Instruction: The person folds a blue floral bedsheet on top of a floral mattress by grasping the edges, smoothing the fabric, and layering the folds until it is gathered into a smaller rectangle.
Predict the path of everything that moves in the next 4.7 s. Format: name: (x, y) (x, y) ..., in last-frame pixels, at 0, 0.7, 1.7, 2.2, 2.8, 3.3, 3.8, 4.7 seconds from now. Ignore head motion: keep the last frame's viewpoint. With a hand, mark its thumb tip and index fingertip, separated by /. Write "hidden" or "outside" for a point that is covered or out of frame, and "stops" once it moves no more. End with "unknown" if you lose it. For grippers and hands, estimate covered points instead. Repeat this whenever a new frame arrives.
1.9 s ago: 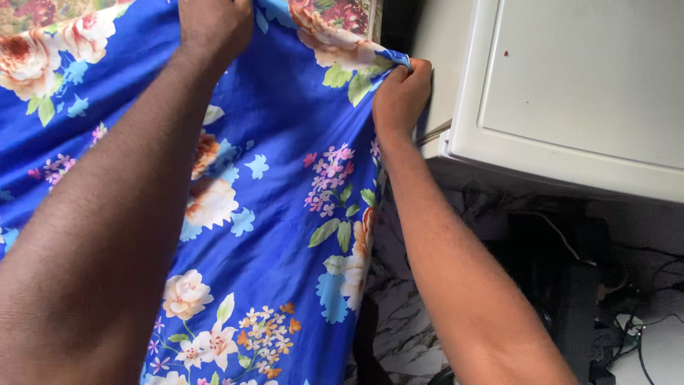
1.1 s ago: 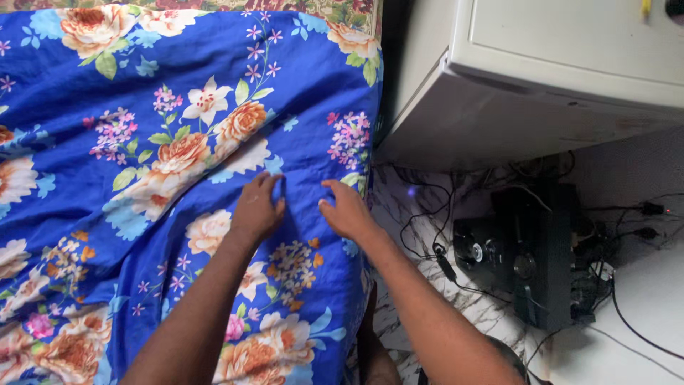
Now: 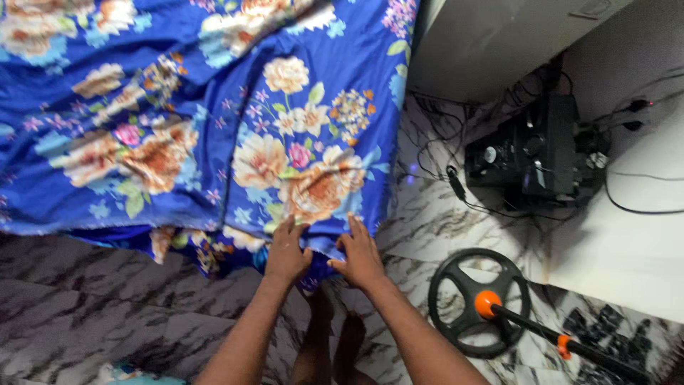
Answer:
blue floral bedsheet: (198, 112) (179, 175) (204, 197) (182, 197) (154, 187) (137, 173) (151, 164) (151, 164)
left hand: (310, 250)/(305, 224) (278, 249)/(265, 245) (212, 275)/(221, 267) (181, 267)/(190, 264) (207, 237)/(216, 233) (125, 196)/(140, 196) (124, 231)/(140, 229) (180, 240)/(175, 228)
right hand: (329, 263)/(340, 243) (357, 270)/(361, 272) (364, 323)/(371, 324) (340, 313)/(345, 312) (227, 266)/(236, 253) (246, 249)/(245, 246) (253, 274)/(254, 273) (347, 263)/(344, 260)

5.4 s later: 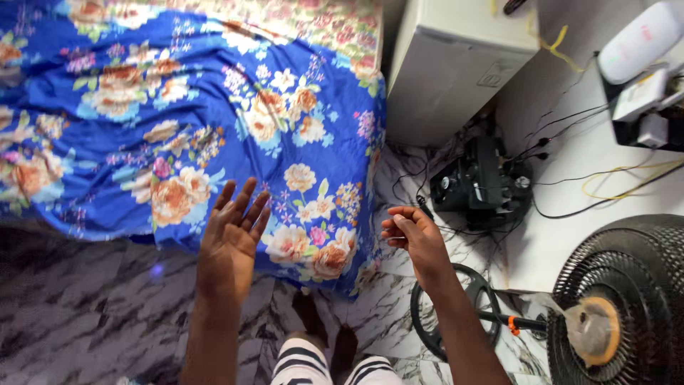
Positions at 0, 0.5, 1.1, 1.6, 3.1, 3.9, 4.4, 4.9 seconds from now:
blue floral bedsheet: (187, 134) (187, 134) (187, 134) (265, 70) (304, 120) (210, 54) stops
left hand: (232, 204)/(236, 180) (214, 117)/(224, 98) (306, 6)/(308, 9) (337, 51)/(334, 46) (332, 22)/(328, 20) outside outside (236, 77)/(233, 59)
right hand: (400, 216)/(391, 213) (401, 156)/(390, 155) (405, 57)/(399, 61) (385, 80)/(386, 79) (381, 35)/(385, 35) (400, 8)/(398, 5) outside (426, 44)/(411, 39)

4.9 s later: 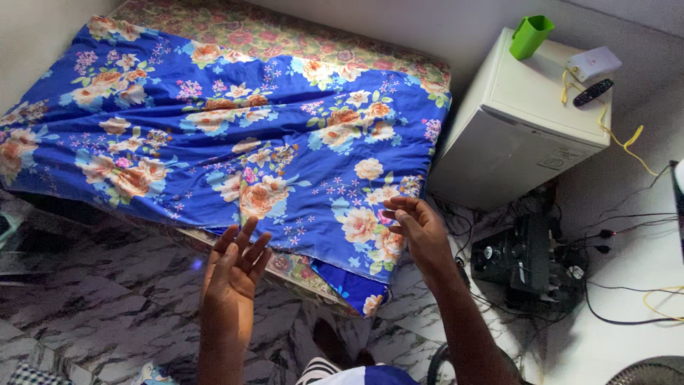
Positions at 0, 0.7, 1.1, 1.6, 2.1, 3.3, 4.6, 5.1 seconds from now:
blue floral bedsheet: (235, 144) (235, 144) (235, 144) (310, 188) (337, 188) (314, 165) (205, 148) (205, 148)
left hand: (232, 247)/(237, 227) (375, 281)/(375, 274) (385, 280)/(384, 276) (379, 280)/(378, 278) (374, 252)/(374, 262) (362, 275)/(360, 274) outside outside
right hand: (399, 212)/(391, 202) (446, 290)/(439, 284) (418, 290)/(411, 288) (401, 266)/(397, 271) (421, 276)/(418, 277) (432, 310)/(424, 310) (248, 226)/(240, 226) (126, 208)/(128, 208)

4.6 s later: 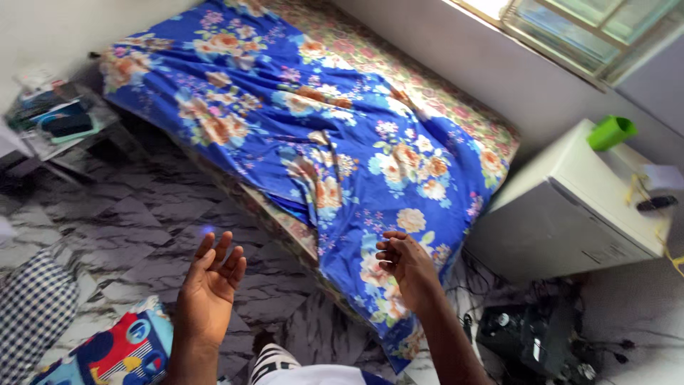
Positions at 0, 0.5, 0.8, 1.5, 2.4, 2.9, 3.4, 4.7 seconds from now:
blue floral bedsheet: (310, 144) (310, 144) (310, 144) (310, 144) (325, 164) (316, 129) (270, 28) (270, 28)
left hand: (208, 253)/(213, 237) (120, 182)/(131, 171) (174, 151)/(185, 145) (281, 171)/(285, 175) (300, 179)/(301, 188) (281, 190)/(281, 198) (194, 98)/(203, 102) outside
right hand: (397, 240)/(386, 236) (303, 181)/(300, 180) (313, 176)/(310, 174) (326, 210)/(324, 211) (338, 202)/(336, 208) (321, 219)/(320, 221) (296, 170)/(294, 173) outside

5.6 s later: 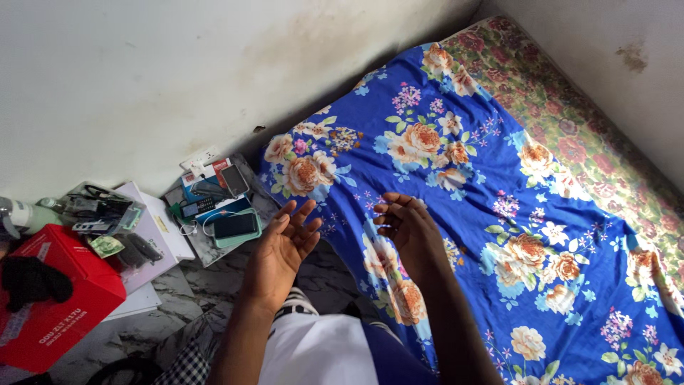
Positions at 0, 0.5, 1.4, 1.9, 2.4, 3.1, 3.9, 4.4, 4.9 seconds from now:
left hand: (283, 218)/(296, 203) (240, 160)/(256, 151) (216, 130)/(233, 125) (206, 109)/(224, 106) (208, 91)/(225, 89) (229, 91)/(244, 93) (345, 79)/(350, 84) (353, 95)/(353, 100) (363, 90)/(362, 96)
right hand: (400, 206)/(387, 197) (355, 151)/(345, 144) (331, 135)/(324, 128) (336, 124)/(330, 119) (338, 121)/(332, 115) (349, 122)/(345, 118) (437, 117)/(430, 114) (430, 108)/(426, 110) (454, 102)/(459, 96)

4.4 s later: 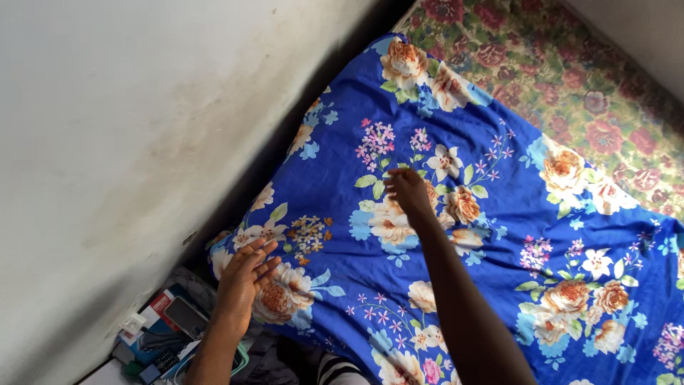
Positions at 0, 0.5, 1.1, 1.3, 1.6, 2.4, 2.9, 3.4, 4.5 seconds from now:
blue floral bedsheet: (476, 246) (476, 246) (405, 207) (406, 186) (405, 182) (404, 181) (441, 220) (469, 270) outside
left hand: (258, 251)/(265, 240) (287, 187)/(291, 185) unknown
right hand: (394, 176)/(390, 173) (434, 116)/(439, 106) (457, 128)/(470, 124) (456, 127)/(464, 126) (456, 129)/(462, 129) (456, 121)/(463, 121) (528, 195)/(532, 196) (588, 278)/(606, 283) outside

